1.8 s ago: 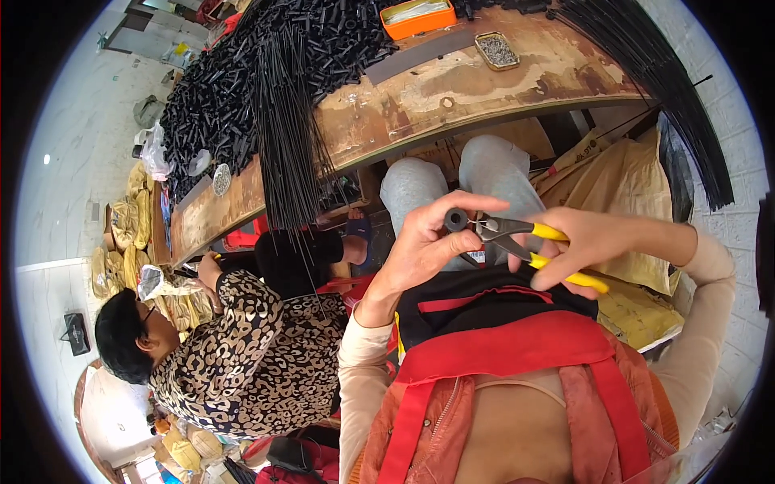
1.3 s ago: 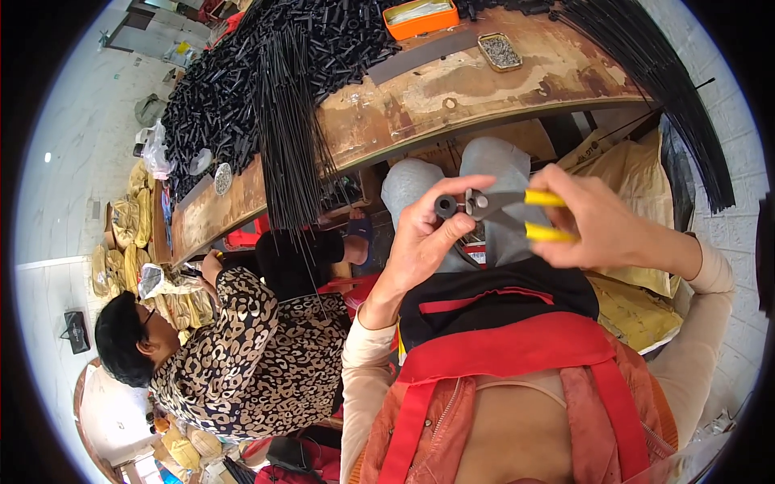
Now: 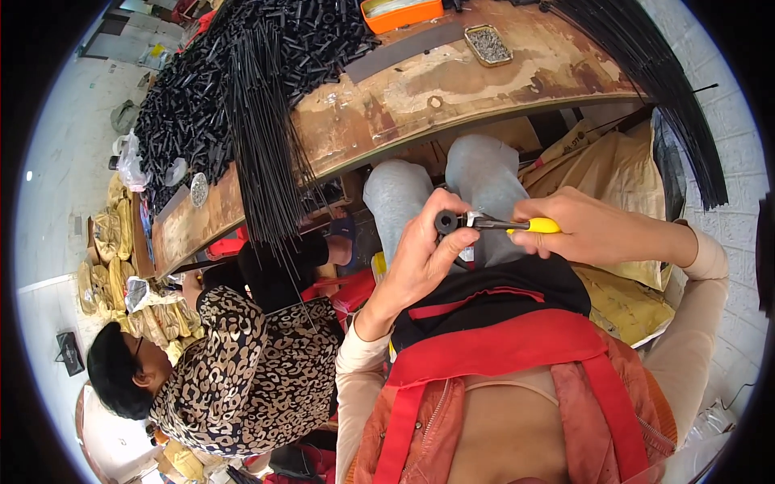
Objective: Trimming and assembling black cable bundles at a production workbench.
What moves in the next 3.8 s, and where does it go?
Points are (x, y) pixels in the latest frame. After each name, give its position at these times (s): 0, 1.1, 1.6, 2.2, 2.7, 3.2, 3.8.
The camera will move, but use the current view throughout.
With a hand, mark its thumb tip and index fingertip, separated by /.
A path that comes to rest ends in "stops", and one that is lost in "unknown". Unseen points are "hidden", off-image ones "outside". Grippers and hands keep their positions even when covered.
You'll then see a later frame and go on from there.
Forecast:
yellow-handled end-cutting pliers: (523, 225) (475, 57) (474, 48) (520, 64) (534, 171) (531, 163) (515, 146)
black rib bundle with round plastic hub: (447, 224) (407, 128) (424, 150) (442, 211) (451, 217) (456, 213) (449, 204)
left hand: (477, 231)/(466, 218) (395, 126)/(422, 131) (417, 149)/(444, 151) (437, 200)/(460, 186) (438, 212)/(463, 169) (440, 205)/(471, 162) (433, 194)/(460, 150)
right hand: (519, 241)/(532, 238) (494, 60)/(490, 49) (494, 48)/(489, 42) (494, 85)/(488, 89) (493, 203)/(496, 199) (485, 204)/(485, 184) (482, 176)/(476, 171)

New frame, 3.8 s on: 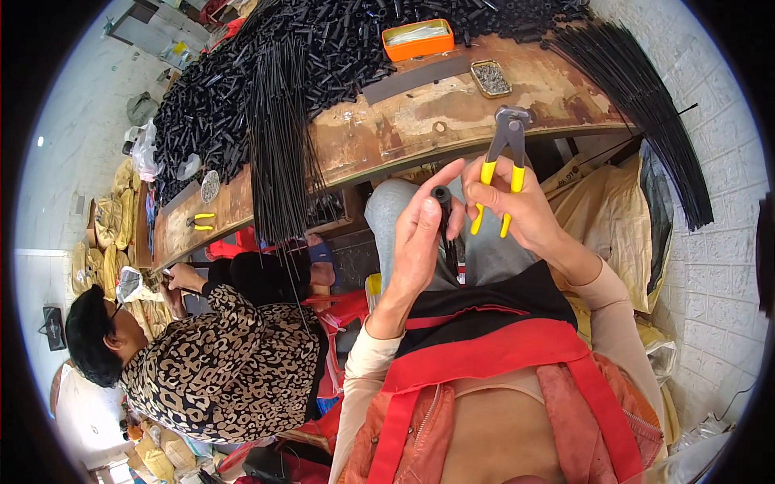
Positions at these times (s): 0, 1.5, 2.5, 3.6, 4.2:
yellow-handled end-cutting pliers: (504, 163) (505, 172) (508, 173) (495, 169) (521, 223)
black rib bundle with round plastic hub: (444, 212) (450, 207) (452, 206) (430, 203) (453, 211)
left hand: (432, 199)/(457, 167) (439, 196)/(465, 164) (441, 201)/(465, 167) (412, 189)/(443, 157) (443, 199)/(470, 210)
right hand: (474, 188)/(470, 185) (470, 199)/(468, 195) (472, 198)/(470, 192) (476, 191)/(480, 188) (517, 235)/(514, 239)

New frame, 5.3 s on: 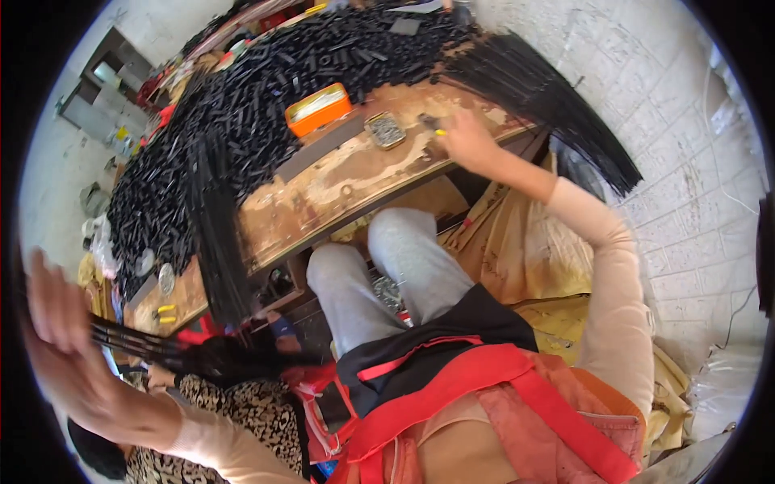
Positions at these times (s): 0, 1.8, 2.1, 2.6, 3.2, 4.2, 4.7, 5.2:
bundle of thin black ribs: hidden hidden hidden (480, 65) outside (250, 191) (295, 240) (288, 219)
right hand: (437, 141)/(441, 129) (504, 96)/(503, 93) (514, 97)/(513, 87) (504, 69)/(509, 59) outside (200, 86)/(190, 107) (262, 184)/(257, 179) (267, 87)/(275, 112)

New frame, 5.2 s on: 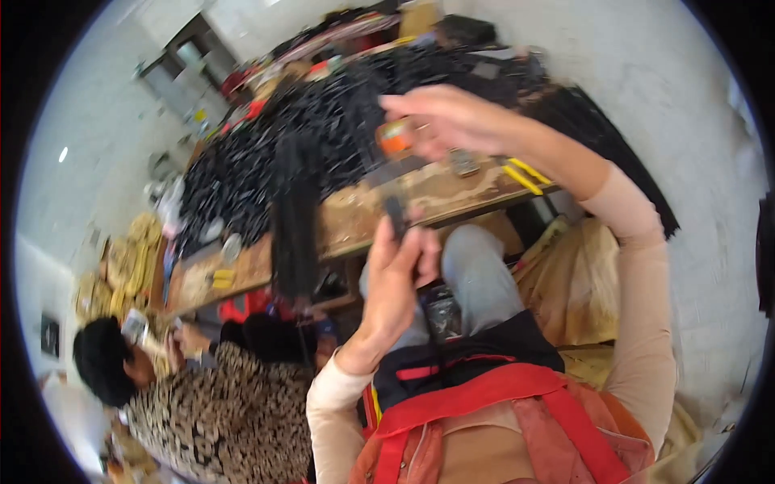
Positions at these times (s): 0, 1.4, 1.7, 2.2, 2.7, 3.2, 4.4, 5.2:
bundle of thin black ribs: (395, 212) (385, 188) (387, 208) (388, 189) (401, 213) (398, 203) (382, 179) (387, 199)
left hand: (414, 232)/(418, 212) (401, 196)/(407, 180) (383, 209)/(405, 193) (365, 194)/(402, 187) (377, 210)/(380, 202) (391, 215)/(390, 199) (391, 202)/(389, 179) (385, 186)/(385, 173)
right hand: (400, 98)/(400, 121) (399, 169)/(395, 150) (366, 131)/(348, 137) (383, 192)/(378, 193) (406, 235)/(400, 236) (413, 233)/(401, 220) (401, 123)/(401, 122) (426, 181)/(391, 169)

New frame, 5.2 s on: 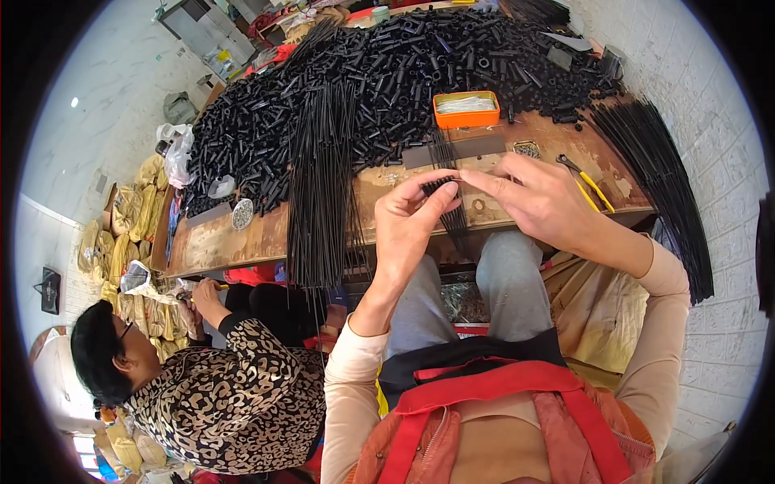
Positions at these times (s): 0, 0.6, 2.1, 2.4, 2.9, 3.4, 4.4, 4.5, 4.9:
thin silver wire: (475, 173) (470, 172) hidden hidden (472, 252) (466, 249) (471, 247) stops
left hand: (452, 189)/(453, 170) (452, 188)/(454, 170) (456, 226)/(451, 187) (467, 242)/(471, 198) (466, 243)/(479, 200) (468, 241)/(478, 198) (466, 240)/(477, 198) (466, 242)/(477, 199) (467, 242)/(476, 190)
right hand: (504, 194)/(467, 173) (507, 193)/(473, 170) (490, 164)/(473, 145) (489, 134)/(487, 129) (471, 106)/(473, 106) (473, 140)/(461, 134) (470, 128)/(469, 127) stops

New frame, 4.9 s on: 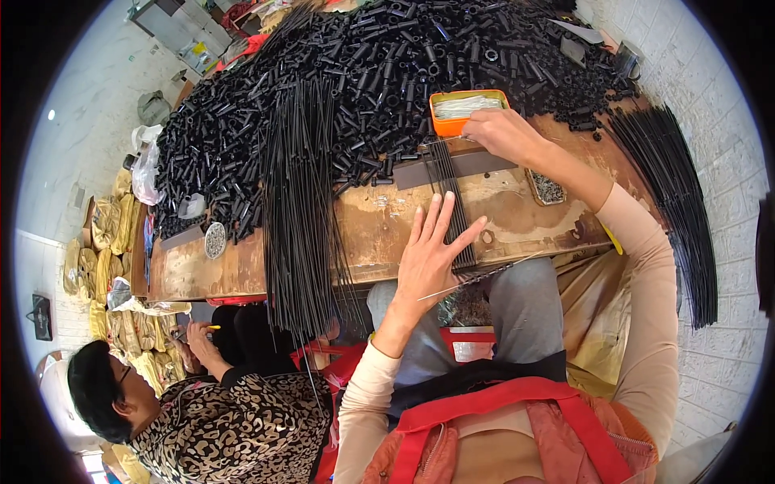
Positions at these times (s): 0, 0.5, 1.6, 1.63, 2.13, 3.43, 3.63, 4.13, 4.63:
bundle of thin black ribs: (458, 230) (458, 232) (469, 283) (469, 282) (468, 281) (470, 282) (468, 281) (467, 282) (557, 261)
thin silver wire: (477, 278) (485, 280) (483, 426) (483, 425) (479, 428) (482, 425) (481, 424) (484, 379) hidden
thin silver wire: (448, 139) (447, 140) (447, 152) (444, 152) (443, 158) (434, 159) (435, 160) (435, 161) hidden
left hand: (471, 273)/(485, 218) (478, 275)/(488, 219) (445, 276)/(482, 234) (446, 276)/(482, 234) (451, 273)/(482, 235) (449, 272)/(482, 236) (449, 272)/(480, 237) (425, 238)/(428, 203) (482, 229)/(523, 247)
right hand: (476, 135)/(476, 135) (474, 138)/(466, 137) (478, 148)/(467, 143) (477, 152)/(464, 147) (485, 153)/(468, 147) (454, 153)/(447, 148) (465, 148)/(460, 142) (502, 310)/(450, 259) (582, 211)/(553, 234)

